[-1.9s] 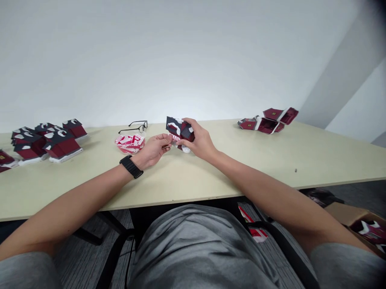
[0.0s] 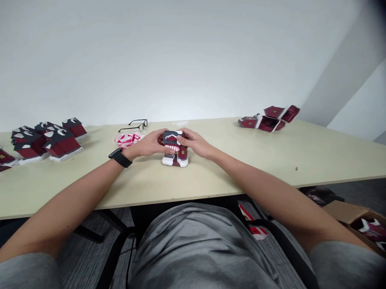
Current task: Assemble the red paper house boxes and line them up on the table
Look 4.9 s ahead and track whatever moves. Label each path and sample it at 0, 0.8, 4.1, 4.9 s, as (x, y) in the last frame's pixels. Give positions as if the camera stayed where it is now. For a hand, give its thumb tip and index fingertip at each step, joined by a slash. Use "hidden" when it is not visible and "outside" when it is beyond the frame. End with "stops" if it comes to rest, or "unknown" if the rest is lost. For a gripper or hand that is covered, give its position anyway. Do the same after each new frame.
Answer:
red paper house with dark roof: (175, 149) (108, 153) hidden hidden
clear bowl of red-white striped pieces: (127, 140) (127, 140) (136, 139) (188, 140)
left hand: (175, 151)/(175, 140) (92, 140)/(90, 135) (146, 140)/(139, 139) (187, 144)/(185, 146)
right hand: (175, 137)/(175, 137) (180, 133)/(178, 131) (183, 129)/(182, 129) (186, 134)/(182, 131)

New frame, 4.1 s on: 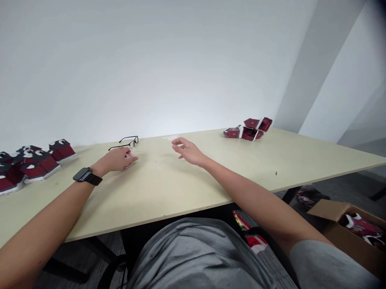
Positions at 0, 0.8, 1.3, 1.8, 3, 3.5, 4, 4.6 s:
clear bowl of red-white striped pieces: (127, 159) (175, 157) (171, 160) (168, 162) (169, 161) (170, 167) stops
left hand: (137, 158)/(130, 158) (177, 159)/(175, 161) (176, 161)/(173, 162) (165, 150)/(169, 149) (169, 156)/(168, 160) stops
right hand: (172, 146)/(172, 146) (176, 149)/(172, 147) (174, 155)/(173, 162) (172, 151)/(163, 148) (173, 159)/(166, 160) (172, 159)/(171, 164) (171, 158)/(174, 163) (171, 157)/(173, 161)

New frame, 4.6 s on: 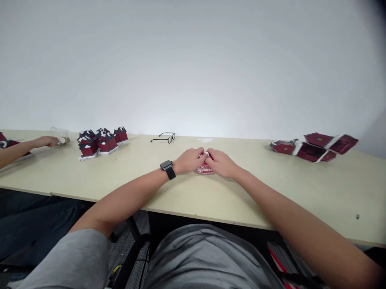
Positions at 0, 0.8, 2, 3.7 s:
left hand: (207, 154)/(203, 159) (207, 153)/(204, 159) (210, 154)/(206, 163) (242, 213)/(238, 215)
right hand: (207, 157)/(209, 161) (209, 157)/(210, 160) (207, 148)/(215, 161) (207, 148)/(207, 161)

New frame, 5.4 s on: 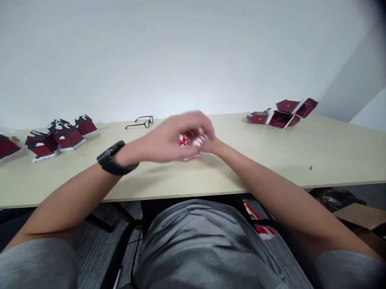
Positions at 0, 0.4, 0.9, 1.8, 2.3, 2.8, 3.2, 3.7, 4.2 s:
red-white striped paper awning: (198, 140) (182, 137) (184, 137) (182, 124) (184, 131) (184, 131) hidden hidden hidden
left hand: (194, 149)/(210, 145) (177, 140)/(189, 136) (179, 142)/(190, 133) (188, 142)/(184, 108) (186, 139)/(186, 114) (183, 131)/(186, 131) (185, 134)/(179, 147) (187, 136)/(180, 148) (188, 135)/(184, 145)
right hand: (186, 134)/(184, 137) (195, 132)/(187, 124) (194, 132)/(185, 127) (191, 134)/(183, 120) (188, 130)/(183, 131) (186, 128)/(185, 132) (187, 137)/(187, 145) (189, 140)/(192, 146) (187, 136)/(190, 142)

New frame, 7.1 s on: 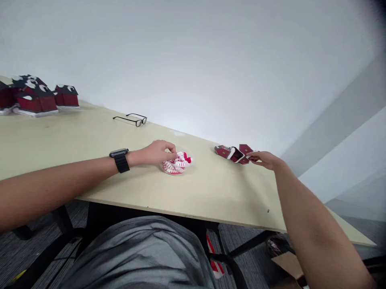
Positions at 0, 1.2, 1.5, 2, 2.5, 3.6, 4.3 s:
red paper house with dark roof: (245, 151) (206, 148) (195, 164) (194, 165) (193, 166) (190, 163) (191, 162)
red-white striped paper awning: hidden hidden (162, 136) (181, 146) (177, 149) (175, 161) (177, 161)
left hand: (179, 156)/(173, 159) (166, 145)/(160, 146) (163, 139)/(163, 136) (188, 154)/(181, 155) (185, 152)/(178, 155) (181, 161)/(174, 163) (182, 160)/(175, 165)
right hand: (246, 155)/(247, 155) (210, 149)/(206, 144) (198, 160)/(193, 154) (194, 151)/(191, 153) (192, 175)/(184, 148) (178, 171)/(183, 144) (178, 171)/(183, 144)

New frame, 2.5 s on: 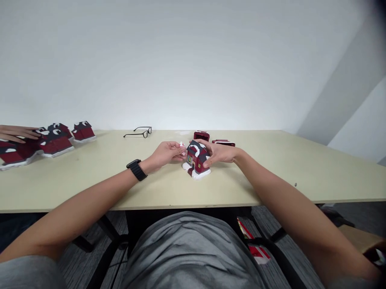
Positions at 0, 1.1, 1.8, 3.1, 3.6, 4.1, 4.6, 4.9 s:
red-white striped paper awning: (182, 148) (184, 159) (186, 158) (190, 159) stops
left hand: (189, 148)/(186, 153) (189, 157)/(184, 161) (190, 156)/(185, 163) (192, 161)/(186, 164) (189, 160)/(179, 163) (186, 158)/(185, 161) (187, 160)/(181, 163) (186, 160)/(181, 162)
right hand: (203, 168)/(190, 144) (189, 167)/(188, 141) (189, 167)/(188, 141) (193, 164)/(187, 144) stops

